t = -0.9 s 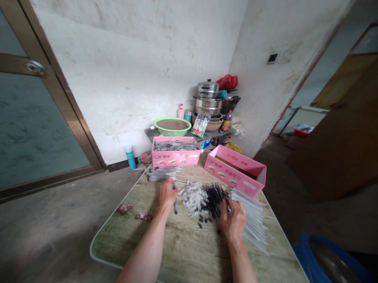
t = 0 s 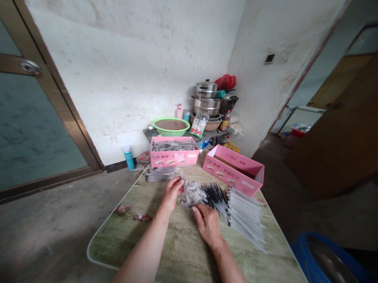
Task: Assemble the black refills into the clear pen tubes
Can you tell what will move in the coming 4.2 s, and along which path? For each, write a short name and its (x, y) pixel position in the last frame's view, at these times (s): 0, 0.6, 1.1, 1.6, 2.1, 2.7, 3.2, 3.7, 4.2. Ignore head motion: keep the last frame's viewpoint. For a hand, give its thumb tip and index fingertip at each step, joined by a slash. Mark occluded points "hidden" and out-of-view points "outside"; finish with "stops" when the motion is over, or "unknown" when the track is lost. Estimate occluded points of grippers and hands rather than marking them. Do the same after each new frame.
left hand: (184, 181)/(185, 178) (189, 184)/(190, 186) (189, 183)/(187, 187) (189, 183)/(187, 187) (189, 183)/(187, 187) (189, 183)/(187, 187) (189, 183)/(187, 187) (182, 179)/(181, 183) (189, 183)/(188, 186)
right hand: (196, 208)/(193, 211) (197, 207)/(196, 213) (197, 207)/(194, 213) (196, 207)/(194, 214) (197, 206)/(195, 213) (195, 207)/(196, 210) (197, 206)/(195, 211) (206, 204)/(206, 206) (201, 205)/(200, 205)

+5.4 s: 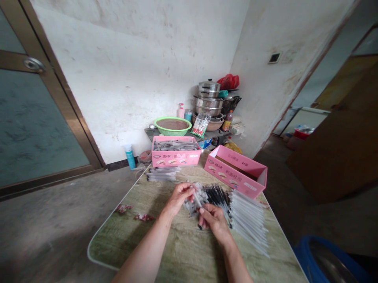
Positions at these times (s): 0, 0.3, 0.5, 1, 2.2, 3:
clear pen tube: (197, 199) (199, 200) (199, 199) (198, 200) (189, 188) (167, 184)
left hand: (197, 190)/(199, 191) (199, 192)/(202, 197) (198, 189)/(200, 194) (198, 190)/(200, 195) (193, 193)/(195, 191) (170, 184)/(173, 181)
right hand: (201, 208)/(198, 217) (203, 206)/(197, 215) (200, 206)/(199, 214) (201, 206)/(198, 214) (244, 205)/(243, 202) (230, 203)/(228, 200)

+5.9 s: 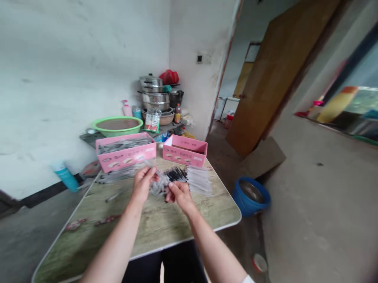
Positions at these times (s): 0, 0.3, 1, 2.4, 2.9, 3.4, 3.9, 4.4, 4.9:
clear pen tube: (158, 174) (158, 172) (157, 173) (156, 174) (157, 175) (148, 174) (155, 173) (143, 173) (146, 172)
left hand: (156, 169)/(157, 171) (155, 168)/(157, 170) (153, 169)/(155, 171) (153, 169)/(154, 173) (153, 169)/(154, 173) (149, 168)/(149, 172) (152, 169)/(153, 172) (142, 168)/(144, 171) (149, 168)/(149, 169)
right hand: (170, 183)/(166, 192) (170, 178)/(168, 186) (170, 177)/(168, 186) (167, 180)/(169, 187) (168, 180)/(168, 188) (170, 181)/(171, 184) (169, 181)/(169, 184) (190, 171)/(189, 176) (200, 171)/(198, 177)

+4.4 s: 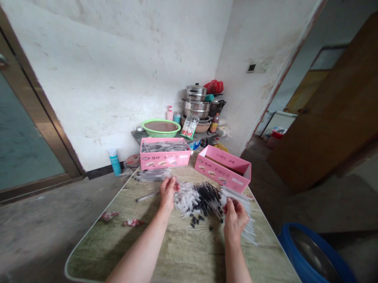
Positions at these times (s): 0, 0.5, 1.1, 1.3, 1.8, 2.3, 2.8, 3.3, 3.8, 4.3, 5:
clear pen tube: (175, 182) (178, 182) (192, 190) (192, 190) (191, 193) (191, 193) (191, 195) (190, 196) (192, 196) stops
left hand: (176, 177)/(176, 180) (182, 180)/(181, 180) (189, 184)/(191, 186) (189, 184)/(191, 183) (187, 182)/(188, 184) (187, 182)/(188, 185) (188, 183)/(189, 186) (188, 184)/(188, 187) (191, 187)/(192, 190) (192, 188)/(193, 192) (193, 189)/(194, 194)
right hand: (230, 199)/(227, 204) (243, 203)/(237, 208) (210, 202)/(206, 202) (201, 203)/(200, 203) (199, 204)/(198, 215) (200, 203)/(195, 212) (197, 203)/(192, 213) stops

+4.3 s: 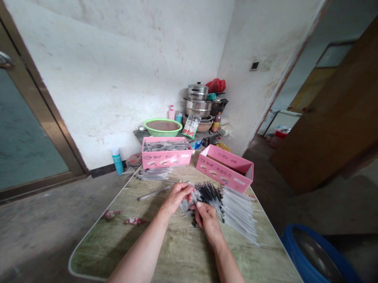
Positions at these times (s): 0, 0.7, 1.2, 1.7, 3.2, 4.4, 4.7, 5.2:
clear pen tube: (194, 197) (194, 197) (195, 196) (194, 197) (194, 196) (195, 196) (186, 187) (187, 187)
left hand: (193, 187)/(195, 192) (195, 188)/(195, 193) (195, 188)/(196, 192) (195, 187)/(195, 192) (194, 186)/(194, 191) (193, 184)/(193, 189) (187, 180)/(189, 185) (193, 190)/(193, 186)
right hand: (198, 202)/(192, 212) (198, 202)/(192, 213) (198, 201)/(191, 211) (196, 203)/(194, 212) (195, 202)/(194, 210) (198, 203)/(195, 211) (205, 201)/(204, 199) (237, 198)/(235, 196)

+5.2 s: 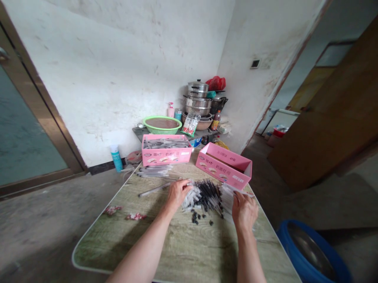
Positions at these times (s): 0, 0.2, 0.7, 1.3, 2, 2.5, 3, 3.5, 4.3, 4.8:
clear pen tube: (188, 184) (188, 185) (183, 184) (165, 179) hidden hidden hidden hidden hidden hidden
clear pen tube: hidden hidden hidden (228, 197) (189, 186) (186, 187) stops
left hand: (193, 187)/(193, 184) (193, 190)/(194, 184) (186, 184)/(189, 179) (167, 179)/(169, 178) (183, 176)/(182, 173) (184, 177)/(183, 180) stops
right hand: (237, 196)/(234, 193) (236, 197)/(234, 194) (233, 199)/(232, 194) (228, 197)/(228, 190) (203, 202)/(200, 202) (198, 204)/(197, 211) (199, 204)/(196, 206) (198, 204)/(195, 203) stops

